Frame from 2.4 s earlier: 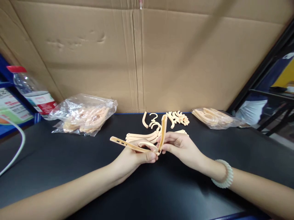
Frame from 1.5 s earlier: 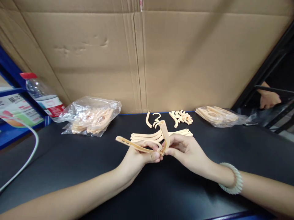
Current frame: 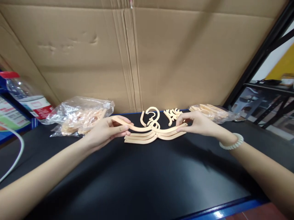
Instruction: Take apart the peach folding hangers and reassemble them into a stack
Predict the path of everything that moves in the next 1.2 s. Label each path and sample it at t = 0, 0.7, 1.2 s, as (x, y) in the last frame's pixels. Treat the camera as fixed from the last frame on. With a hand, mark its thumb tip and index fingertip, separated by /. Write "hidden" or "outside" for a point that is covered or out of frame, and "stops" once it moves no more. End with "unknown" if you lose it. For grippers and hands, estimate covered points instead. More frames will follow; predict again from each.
peach folding hanger: (153, 130) (157, 138) (156, 139)
left hand: (131, 128)/(130, 124) (135, 143)/(136, 145) (147, 154)/(151, 135)
right hand: (177, 130)/(179, 129) (179, 139)/(182, 138) (167, 147)/(165, 127)

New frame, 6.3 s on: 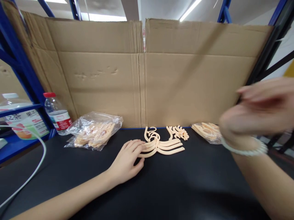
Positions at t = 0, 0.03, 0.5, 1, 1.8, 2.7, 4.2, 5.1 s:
peach folding hanger: (146, 134) (146, 134) (146, 133) (146, 138) (145, 149) (145, 153) (144, 153) (146, 156)
peach hanger hook: (153, 129) (153, 129) (153, 130) (154, 126) (164, 136) (168, 144) (168, 144) (166, 148)
left hand: (140, 158)/(148, 150) (140, 156)/(147, 148) (147, 133)/(146, 130) unknown

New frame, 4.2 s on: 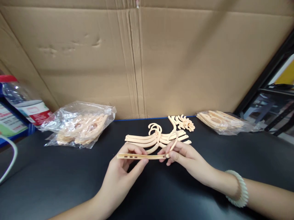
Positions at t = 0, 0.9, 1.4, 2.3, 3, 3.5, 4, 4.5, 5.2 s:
peach folding hanger: (142, 157) (144, 161) (148, 164) (148, 163) (141, 160) (134, 159) (134, 159) (132, 158) (135, 159)
peach hanger hook: (175, 142) (171, 147) (172, 147) (171, 148) (163, 149) (158, 151) (158, 150) (161, 146) hidden
peach hanger arm: (173, 123) (173, 123) (173, 123) (173, 123) (173, 123) (173, 125) (173, 123) (180, 121) (159, 137)
left hand: (145, 157)/(141, 159) (148, 161)/(144, 163) (151, 164)/(148, 165) (151, 158)/(143, 160) (162, 169)/(157, 163) (159, 164)/(154, 164) (159, 164)/(154, 163) (157, 163)/(153, 162) (161, 170)/(155, 166)
right hand: (166, 153)/(167, 156) (165, 154)/(167, 159) (164, 156)/(168, 159) (165, 158)/(168, 162) (168, 156)/(160, 152) (178, 128)/(170, 130) (175, 130)/(171, 132) (187, 126)/(182, 123) (166, 156)/(162, 148)

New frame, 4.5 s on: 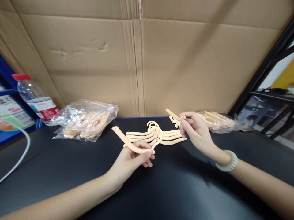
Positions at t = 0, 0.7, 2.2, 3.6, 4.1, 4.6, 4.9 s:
peach folding hanger: (133, 148) (136, 149) (151, 155) (150, 157) (145, 141) (153, 141) (156, 146)
peach hanger hook: (158, 138) hidden hidden (151, 147) (141, 124) hidden hidden
peach hanger arm: (175, 117) (157, 131) (168, 137) (161, 140) (168, 141) hidden hidden
left hand: (155, 152)/(151, 152) (157, 157)/(153, 155) (157, 159)/(155, 158) (159, 159)/(155, 161) (142, 139)/(140, 143) (134, 137)/(130, 129) (135, 150)/(132, 147)
right hand: (181, 122)/(177, 119) (162, 146)/(160, 141) (161, 151)/(159, 149) (157, 157)/(157, 158) (173, 137)/(175, 137) (179, 144)/(183, 142) (181, 145)/(186, 144)

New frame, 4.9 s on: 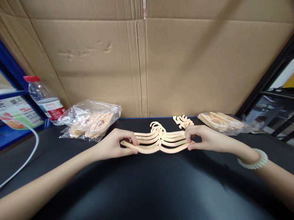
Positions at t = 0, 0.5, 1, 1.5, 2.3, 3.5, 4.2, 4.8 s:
peach folding hanger: (160, 142) (160, 142) (160, 140) (154, 134) (162, 129) (159, 133) stops
peach folding hanger: (159, 147) (160, 146) (160, 145) (154, 137) (162, 132) (159, 135) stops
stack of peach hangers: (160, 137) (160, 137) (160, 136) (154, 130) (162, 126) (159, 129) stops
pile of small peach clips: (183, 122) (183, 122) (183, 122) (183, 122) (183, 122) (199, 122) (195, 122) (195, 122)
left hand: (138, 151)/(136, 148) (136, 148)/(136, 151) (158, 176)/(156, 146) (149, 155)/(146, 133) (163, 138)/(156, 123) (155, 136)/(150, 125) (153, 134)/(153, 123) (143, 151)/(150, 142)
right hand: (186, 147)/(191, 145) (186, 143)/(188, 144) (171, 164)/(170, 135) (160, 148)/(165, 127) (170, 136)/(172, 123) (183, 131)/(182, 120) (170, 135)/(167, 124) (178, 146)/(172, 148)

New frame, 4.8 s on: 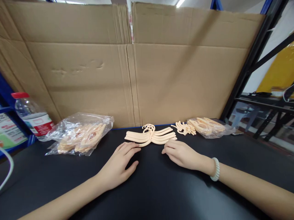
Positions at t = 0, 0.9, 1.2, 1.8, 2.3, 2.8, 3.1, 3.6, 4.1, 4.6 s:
small peach clip: hidden hidden hidden hidden hidden hidden hidden (180, 131) (180, 132) (186, 124)
left hand: (136, 161)/(143, 152) (136, 161)/(141, 151) (136, 162)/(140, 149) (136, 164)/(139, 150) (136, 166)/(139, 152) (134, 160)/(138, 145) (135, 156)/(136, 141) (136, 156)/(137, 143) (134, 154)/(138, 145) (134, 154)/(138, 156)
right hand: (169, 153)/(163, 156) (170, 155)/(164, 156) (171, 152)/(165, 151) (172, 144)/(169, 142) (172, 146)/(172, 147) (180, 133)/(178, 133) (192, 125)/(189, 125) (183, 134)/(183, 134) (184, 136)/(185, 138) (184, 133)/(188, 135)

